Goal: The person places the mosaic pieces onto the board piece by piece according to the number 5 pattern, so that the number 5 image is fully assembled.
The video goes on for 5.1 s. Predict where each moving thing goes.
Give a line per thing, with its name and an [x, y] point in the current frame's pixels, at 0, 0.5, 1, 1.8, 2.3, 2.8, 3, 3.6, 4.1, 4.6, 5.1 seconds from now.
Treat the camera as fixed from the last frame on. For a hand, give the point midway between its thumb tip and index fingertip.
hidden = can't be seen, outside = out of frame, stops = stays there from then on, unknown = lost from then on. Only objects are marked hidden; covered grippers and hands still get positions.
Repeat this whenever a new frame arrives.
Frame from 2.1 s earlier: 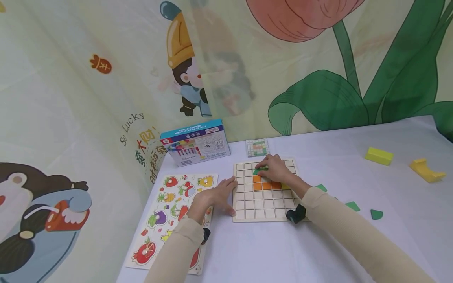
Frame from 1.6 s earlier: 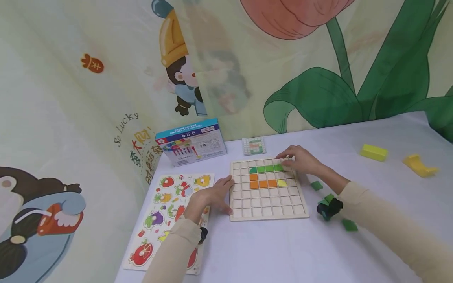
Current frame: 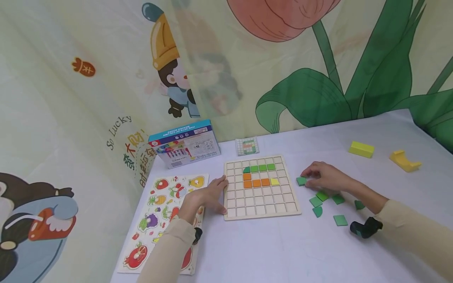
green square tile: [302, 181] [277, 188] stops
green square tile: [316, 201] [316, 201] [316, 201] [316, 201] [316, 201] [313, 199] [311, 197] [282, 196] [278, 197] stops
right hand: [302, 182] [279, 189] [277, 189] [309, 194] [316, 202] [314, 201] [310, 200] [283, 198] [279, 199] [292, 189] [315, 211]

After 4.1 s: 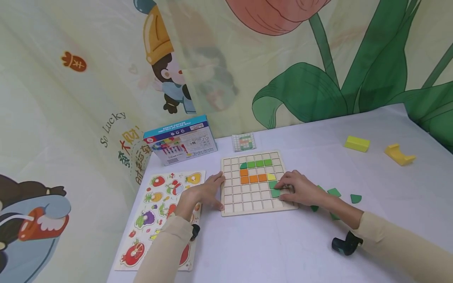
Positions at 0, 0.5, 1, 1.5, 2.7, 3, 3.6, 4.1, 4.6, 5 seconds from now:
green quarter-circle tile: [314, 208] [314, 208] [314, 208] [313, 205] [278, 203] stops
right hand: [276, 195] [289, 185] [311, 206] [312, 207] [277, 205] [276, 205] [282, 202] [278, 204] [285, 196] [318, 186]

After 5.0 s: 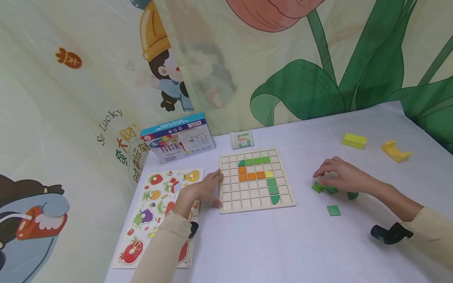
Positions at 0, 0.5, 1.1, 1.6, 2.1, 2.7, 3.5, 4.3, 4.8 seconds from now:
light green square tile: [318, 187] [319, 188] [315, 185] [260, 191] [245, 194] stops
green square tile: [331, 190] [331, 190] [331, 190] [331, 190] [331, 190] [331, 190] [331, 190] [317, 185] [271, 194]
right hand: [316, 183] [318, 190] [314, 189] [261, 193] [245, 197] [247, 195] [327, 188] [315, 187] [269, 198]

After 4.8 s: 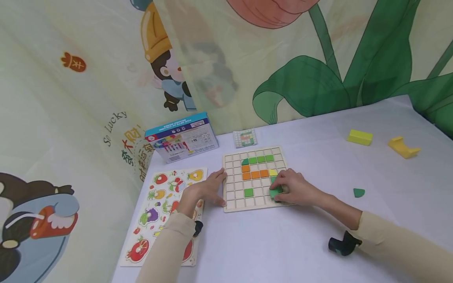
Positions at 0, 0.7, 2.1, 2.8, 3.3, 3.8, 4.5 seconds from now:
green square tile: [339, 208] [339, 208] [335, 204] [315, 196] [264, 198] [258, 200] [259, 201]
right hand: [273, 196] [268, 203] [336, 209] [313, 200] [264, 201] [258, 203] [262, 201]

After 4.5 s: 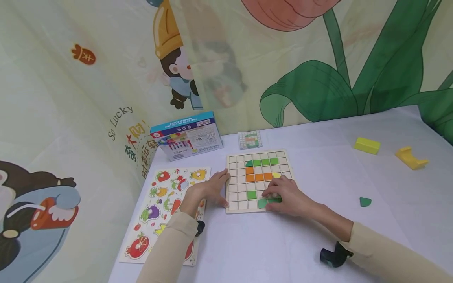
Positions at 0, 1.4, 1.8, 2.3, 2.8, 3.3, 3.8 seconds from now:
dark green quarter-circle tile: [365, 201] [367, 202] [333, 190] [272, 196] [254, 202] stops
right hand: [265, 204] [364, 204] [332, 196] [269, 200] [252, 206] stops

